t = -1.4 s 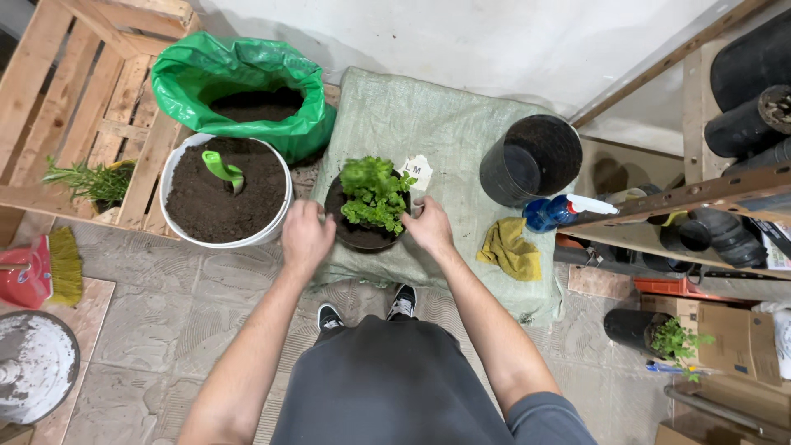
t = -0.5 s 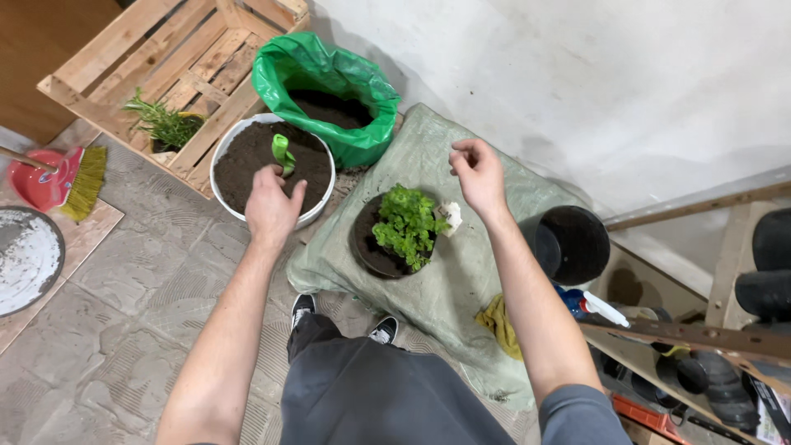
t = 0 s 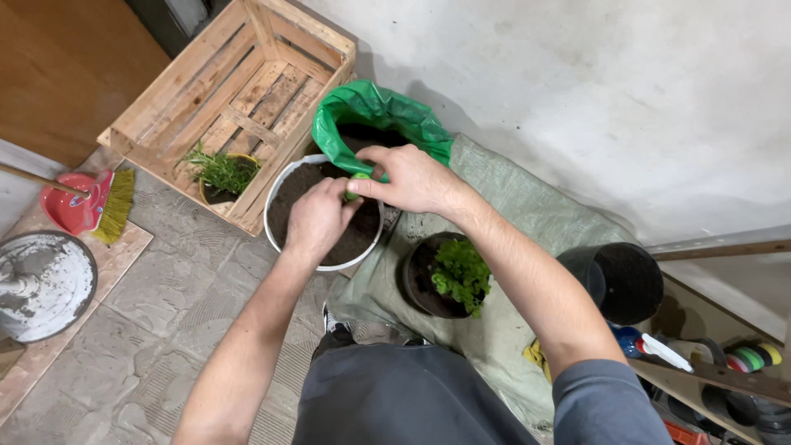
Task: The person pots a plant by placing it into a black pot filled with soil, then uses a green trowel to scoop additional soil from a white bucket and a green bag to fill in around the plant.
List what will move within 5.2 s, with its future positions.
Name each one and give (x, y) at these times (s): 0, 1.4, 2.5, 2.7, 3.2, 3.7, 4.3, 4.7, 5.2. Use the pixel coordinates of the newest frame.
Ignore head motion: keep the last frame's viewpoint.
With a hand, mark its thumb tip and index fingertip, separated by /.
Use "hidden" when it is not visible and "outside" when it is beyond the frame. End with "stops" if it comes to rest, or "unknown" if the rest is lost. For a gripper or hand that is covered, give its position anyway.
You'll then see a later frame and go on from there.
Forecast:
green-handled garden trowel: (353, 189) (396, 154) (383, 165) (396, 149) (435, 160) (511, 190) (543, 268) (521, 295) (509, 299)
left hand: (361, 205)/(346, 192) (342, 133)/(360, 105) (347, 129)/(362, 100) (343, 123)/(356, 93) (356, 143)/(359, 124) (422, 283)/(407, 277) (462, 309)/(456, 311) (449, 300)/(455, 283) (452, 297)/(456, 279)
right hand: (348, 184)/(358, 159) (398, 165)/(400, 169) (386, 159)/(392, 162) (404, 146)/(411, 151) (451, 169)/(450, 169) (549, 223)/(542, 211) (582, 307)/(574, 291) (564, 332)/(554, 315) (550, 335)/(540, 321)

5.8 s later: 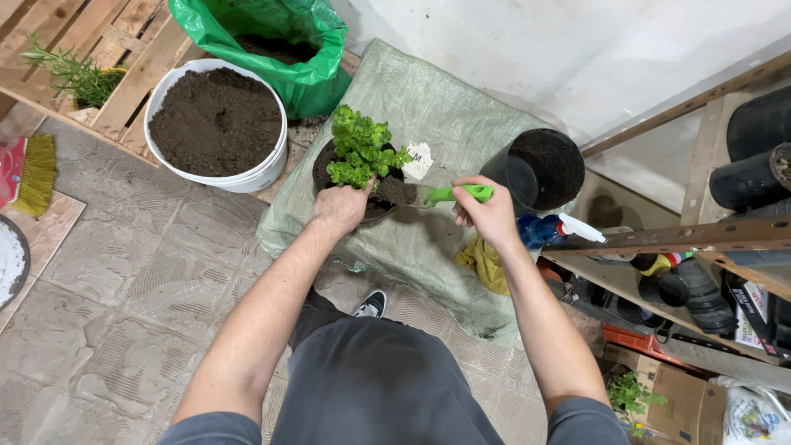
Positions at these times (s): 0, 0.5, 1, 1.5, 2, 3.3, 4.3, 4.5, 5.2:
green-handled garden trowel: (429, 195) (404, 176) (406, 178) (438, 170) (424, 64) (286, 58) (293, 32) (315, 37) (445, 80)
left hand: (359, 204)/(371, 190) (360, 199)/(369, 187) (360, 197)/(367, 187) (353, 200)/(372, 180) (302, 167)/(296, 166) (218, 134)/(197, 114) (224, 135)/(202, 116) (234, 137)/(214, 118) (364, 221)/(368, 215)
right hand: (456, 191)/(453, 182) (397, 170)/(400, 168) (406, 171)/(407, 166) (445, 166)/(441, 158) (448, 69)/(442, 53) (298, 77)/(305, 83) (316, 41)/(317, 30) (339, 49)/(339, 38) (479, 99)/(477, 82)

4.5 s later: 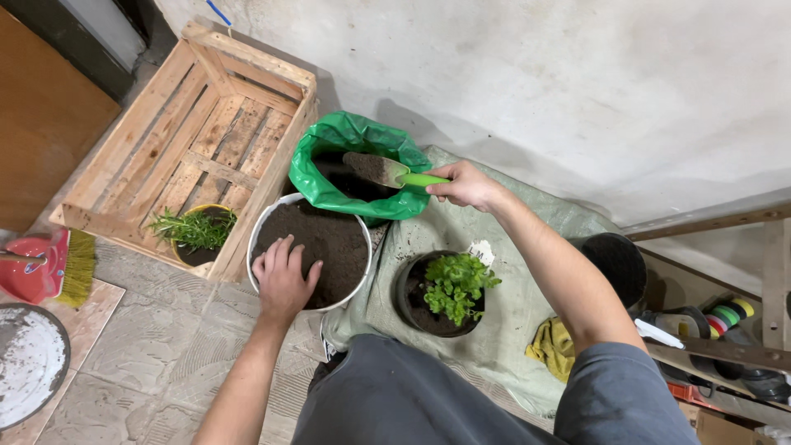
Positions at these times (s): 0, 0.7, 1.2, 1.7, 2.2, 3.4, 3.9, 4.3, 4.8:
green-handled garden trowel: (400, 176) (529, 215) (544, 279) (518, 324) (514, 316) (505, 314) (503, 314) (499, 318) (483, 336)
left hand: (319, 261)/(301, 246) (441, 328)/(441, 319) (448, 309)/(450, 284) (446, 307)/(449, 283) (444, 311)/(446, 289) (444, 331)/(426, 311) (437, 334)/(417, 313) (421, 323)/(404, 289) (408, 316)/(407, 283)
right hand: (427, 188)/(420, 172) (566, 236)/(557, 214) (579, 303)/(570, 279) (553, 342)/(541, 318) (545, 322)/(533, 298) (508, 323)/(505, 308) (503, 326)/(497, 309) (504, 336)/(493, 315) (477, 355)/(477, 333)

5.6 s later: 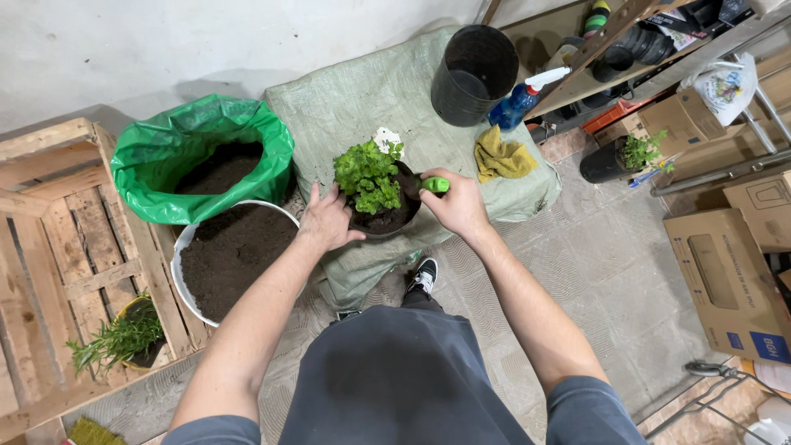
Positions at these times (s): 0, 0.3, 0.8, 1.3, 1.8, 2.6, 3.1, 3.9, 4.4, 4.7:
green-handled garden trowel: (421, 185) (421, 188) (428, 175) (325, 80) (227, 143) (248, 151) (248, 172) (222, 158) (243, 144) (254, 140)
left hand: (365, 237)/(346, 214) (354, 240)/(341, 202) (349, 235)/(337, 197) (240, 230)/(225, 216) (243, 265)/(203, 262) (242, 263)/(214, 268) stops
right hand: (424, 191)/(421, 177) (426, 200)/(414, 183) (443, 186)/(427, 166) (374, 94)/(356, 70) (240, 152)/(244, 145) (276, 151)/(281, 154) (264, 175)/(267, 171) (245, 149)/(238, 144) (271, 140)/(262, 129) (278, 137)/(271, 126)

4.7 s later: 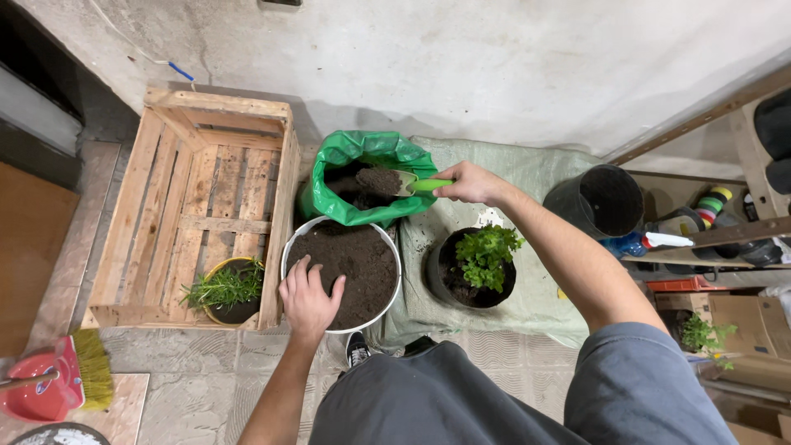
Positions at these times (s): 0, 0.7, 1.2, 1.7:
green-handled garden trowel: (410, 184) (511, 180) (592, 224) (573, 263)
left hand: (344, 276)/(320, 267) (355, 272)/(334, 260) (512, 315)/(499, 283) (531, 290)/(507, 265)
right hand: (434, 192)/(428, 178) (542, 196)/(535, 179) (627, 245)/(620, 224) (607, 278)/(595, 258)

